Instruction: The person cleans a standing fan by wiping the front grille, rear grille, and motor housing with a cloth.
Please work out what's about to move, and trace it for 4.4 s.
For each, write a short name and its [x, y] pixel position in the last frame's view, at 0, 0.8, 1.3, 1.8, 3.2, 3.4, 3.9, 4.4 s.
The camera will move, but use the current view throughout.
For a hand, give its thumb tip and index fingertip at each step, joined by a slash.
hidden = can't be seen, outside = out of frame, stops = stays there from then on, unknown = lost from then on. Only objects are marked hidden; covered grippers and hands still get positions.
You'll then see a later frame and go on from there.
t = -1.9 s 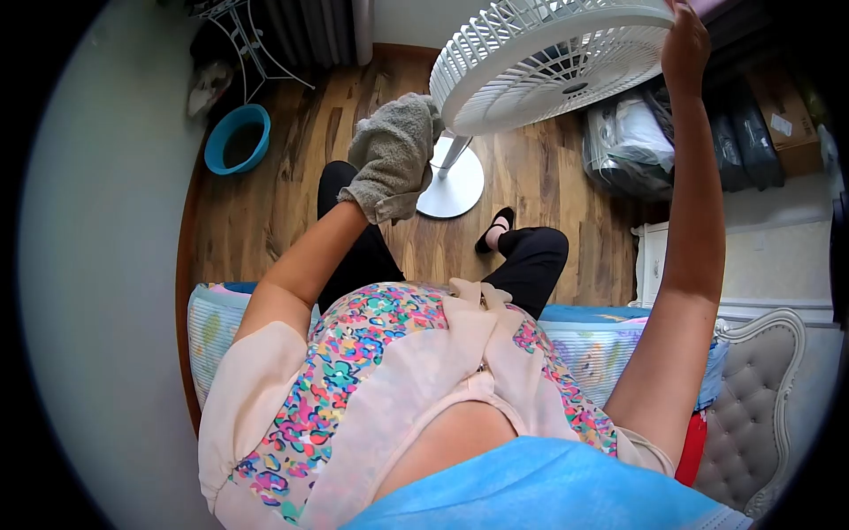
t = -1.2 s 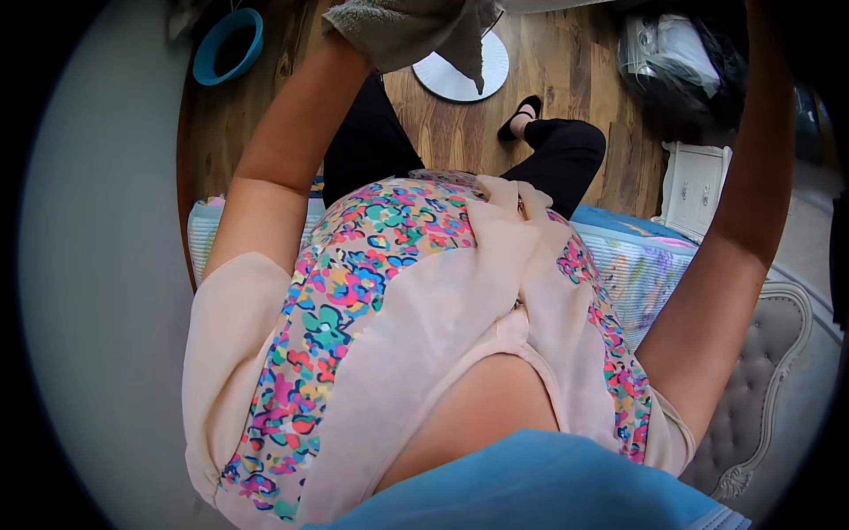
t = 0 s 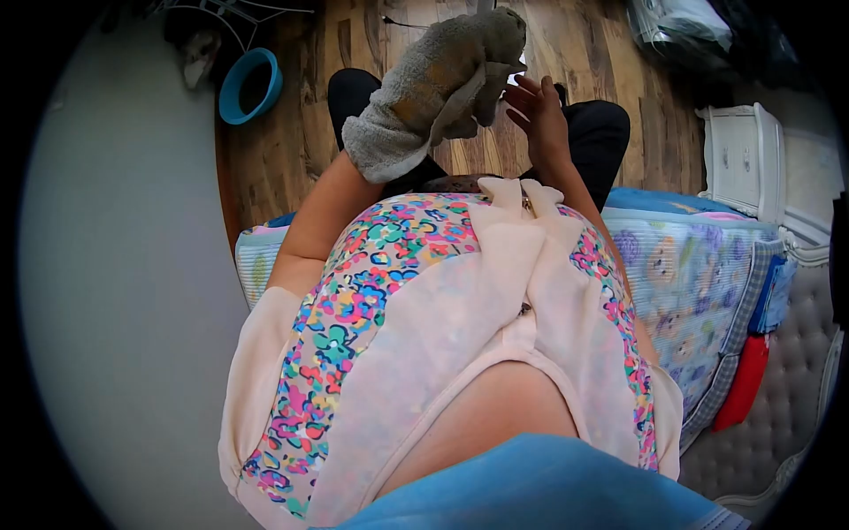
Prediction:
gray cleaning cloth: [438, 86] [470, 89] [535, 65] [445, 76] [589, 105] [632, 81] [619, 10] [673, 56]
white standing fan: [491, 7] [491, 7] [491, 7] [491, 7] outside outside hidden hidden
left hand: [472, 61]/[491, 43] [468, 75]/[478, 51] [419, 34]/[451, 27] [415, 14]/[446, 18] outside outside outside outside
right hand: [543, 76]/[513, 78] [570, 65]/[550, 42] [713, 83]/[677, 32] [585, 101]/[596, 92] [531, 90]/[542, 44] [556, 54]/[576, 2] outside [619, 9]/outside

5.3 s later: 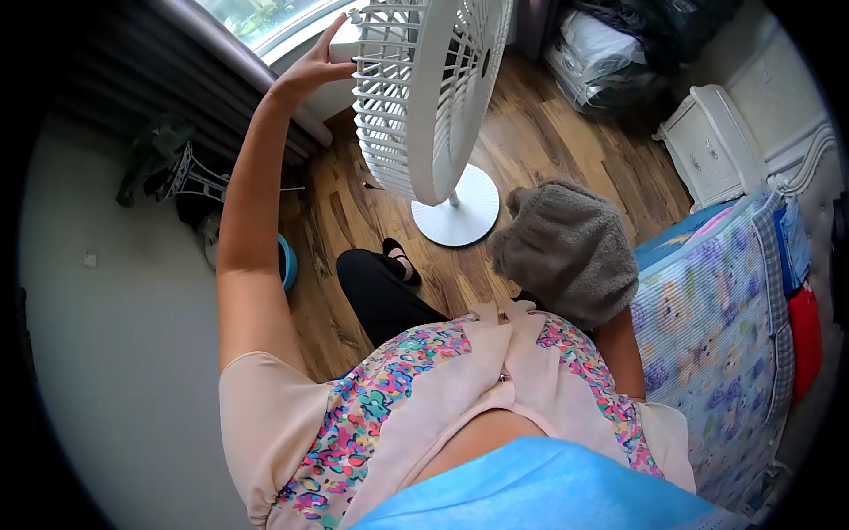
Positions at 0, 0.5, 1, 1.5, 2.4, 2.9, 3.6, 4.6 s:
gray cleaning cloth: [566, 252] [581, 253] [580, 252] [611, 242] [595, 196] [595, 195] [602, 145] [598, 129]
white standing fan: [424, 79] [463, 96] [534, 71] [555, 82] [496, 65] [497, 69] [486, 67] [490, 60]
left hand: [360, 69]/[347, 21] [410, 63]/[391, 6] [464, 60]/[410, 19] [497, 100]/[428, 54] [451, 107]/[380, 69] [452, 107]/[378, 66] [444, 107]/[376, 72] [459, 110]/[388, 74]
right hand: [547, 237]/[560, 197] [551, 244]/[563, 206] [553, 233]/[565, 195] [581, 208]/[601, 174] [556, 201]/[573, 174] [556, 195]/[569, 175] [611, 148]/[591, 123] [640, 124]/[600, 90]

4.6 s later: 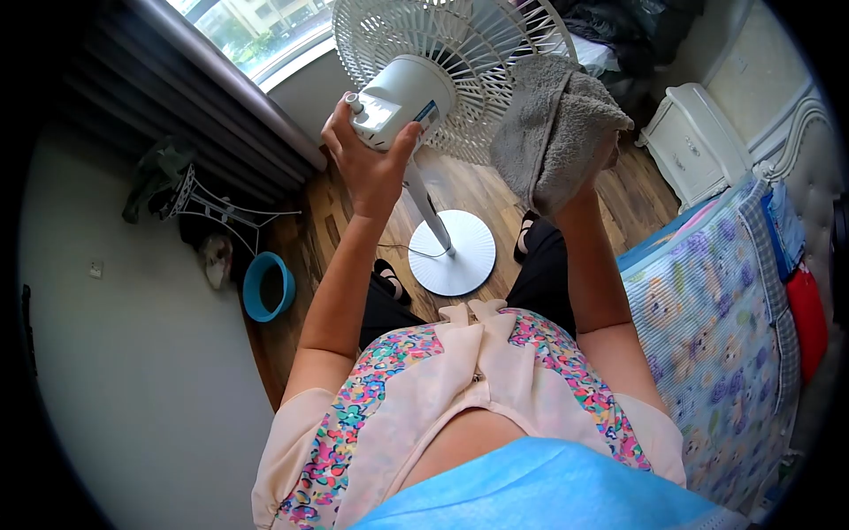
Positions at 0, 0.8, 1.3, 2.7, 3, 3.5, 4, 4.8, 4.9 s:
gray cleaning cloth: [554, 130] [560, 114] [544, 118] [546, 112] [558, 94] [517, 153] [518, 201] [527, 223] [521, 220]
white standing fan: [444, 77] [443, 85] [436, 90] [432, 82] [427, 84] [439, 83] [458, 82] stops
left hand: [414, 127]/[348, 99] [415, 127]/[350, 102] [415, 127]/[349, 99] [416, 127]/[350, 95] [415, 128]/[348, 97] [419, 126]/[347, 94] [432, 157]/[428, 120] [459, 177]/[476, 165] [440, 168]/[455, 161]
right hand: [596, 119]/[554, 92] [615, 100]/[578, 67] [580, 82]/[541, 67] [583, 89]/[565, 61] [567, 81]/[563, 48] [500, 155]/[501, 110] [498, 190]/[502, 145] [507, 206]/[503, 181] [516, 205]/[513, 182]

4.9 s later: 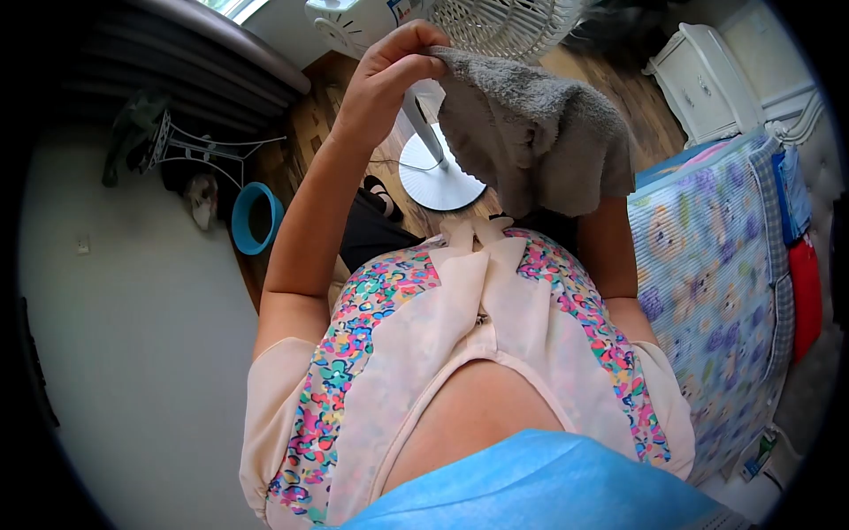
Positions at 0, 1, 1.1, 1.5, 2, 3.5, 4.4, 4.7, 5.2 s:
gray cleaning cloth: [533, 130] [527, 122] [520, 121] [500, 123] outside [385, 7] [392, 18] [397, 9] [391, 18]
white standing fan: [451, 16] [451, 16] [451, 16] [451, 16] [451, 16] outside outside stops
left hand: [431, 63]/[450, 55] [473, 72]/[479, 101] [478, 62]/[484, 97] [429, 49]/[474, 48] unknown
right hand: [526, 112]/[521, 86] [508, 133]/[497, 96] [503, 131]/[488, 98] [492, 156]/[474, 98] outside outside outside outside outside

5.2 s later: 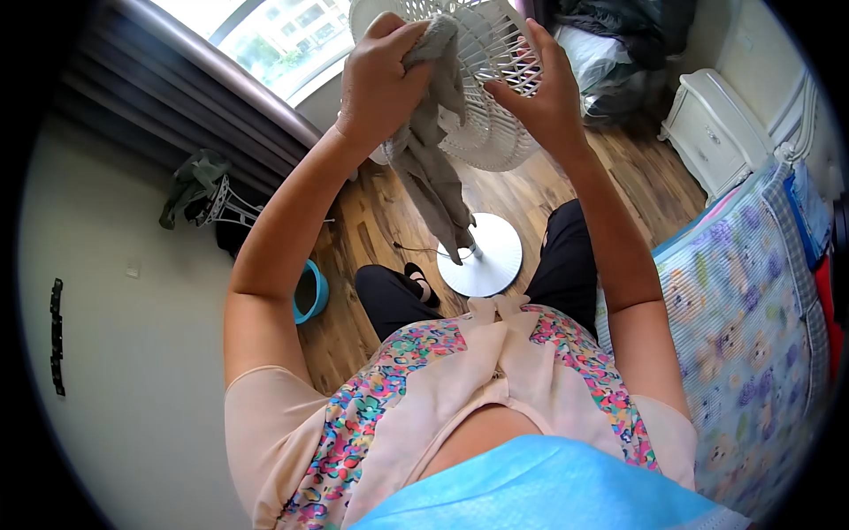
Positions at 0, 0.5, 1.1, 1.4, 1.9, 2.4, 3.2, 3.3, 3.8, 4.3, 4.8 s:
gray cleaning cloth: [428, 139] [430, 134] [434, 140] [445, 136] [436, 148] [445, 139] [450, 151] [445, 154] [447, 146] [461, 173] [455, 161]
white standing fan: [467, 79] [459, 86] [470, 86] [486, 92] [476, 87] [485, 90] [495, 90] [492, 90] [484, 84] [425, 65] [425, 65]
left hand: [426, 59]/[431, 29] [420, 64]/[431, 31] [426, 66]/[434, 41] [456, 53]/[470, 30] [436, 82]/[439, 54] [447, 68]/[452, 37] [452, 79]/[469, 47] [456, 88]/[470, 56] [410, 62]/[438, 62] [451, 79]/[475, 79] [464, 95]/[454, 69]
right hand: [485, 86]/[528, 23] [484, 80]/[531, 21] [487, 81]/[536, 21] [487, 86]/[535, 26] [491, 84]/[540, 26] [488, 86]/[535, 24] [488, 92]/[539, 30] [487, 93]/[540, 27] [506, 80]/[549, 25] [490, 94]/[483, 75] [521, 79]/[548, 34]

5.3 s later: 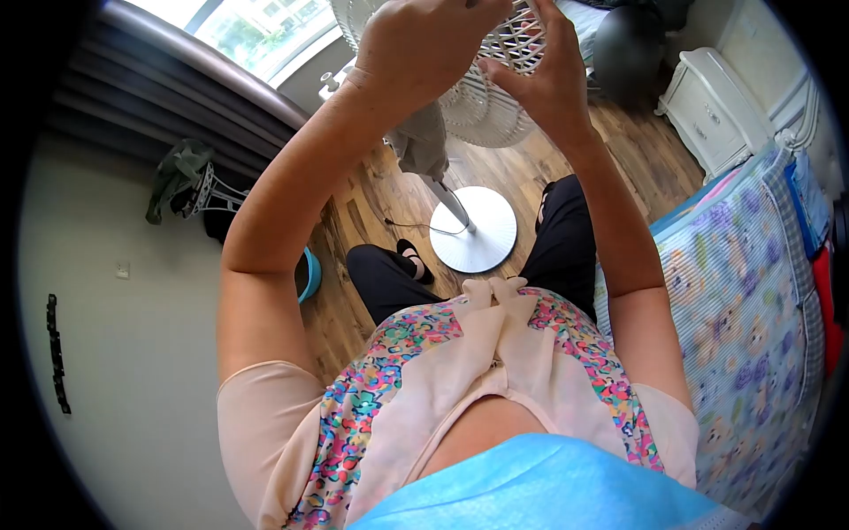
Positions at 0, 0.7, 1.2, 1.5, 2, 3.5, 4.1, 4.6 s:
gray cleaning cloth: [421, 135] [430, 151] [426, 141] [437, 131] [413, 135] [420, 131] [399, 112] [420, 148]
white standing fan: [471, 77] [460, 68] [461, 64] [454, 65] [447, 64] [436, 56] [424, 58] [435, 64]
left hand: [478, 17]/[499, 2] [448, 39]/[460, 18] [447, 44]/[458, 23] [441, 24]/outside [426, 30]/[432, 3] [406, 30]/[406, 7] outside [428, 41]/[423, 19]
right hand: [494, 64]/outside [477, 72]/outside [483, 68]/outside [481, 71]/outside [480, 78]/outside [479, 65]/outside [478, 73]/outside [474, 66]/outside

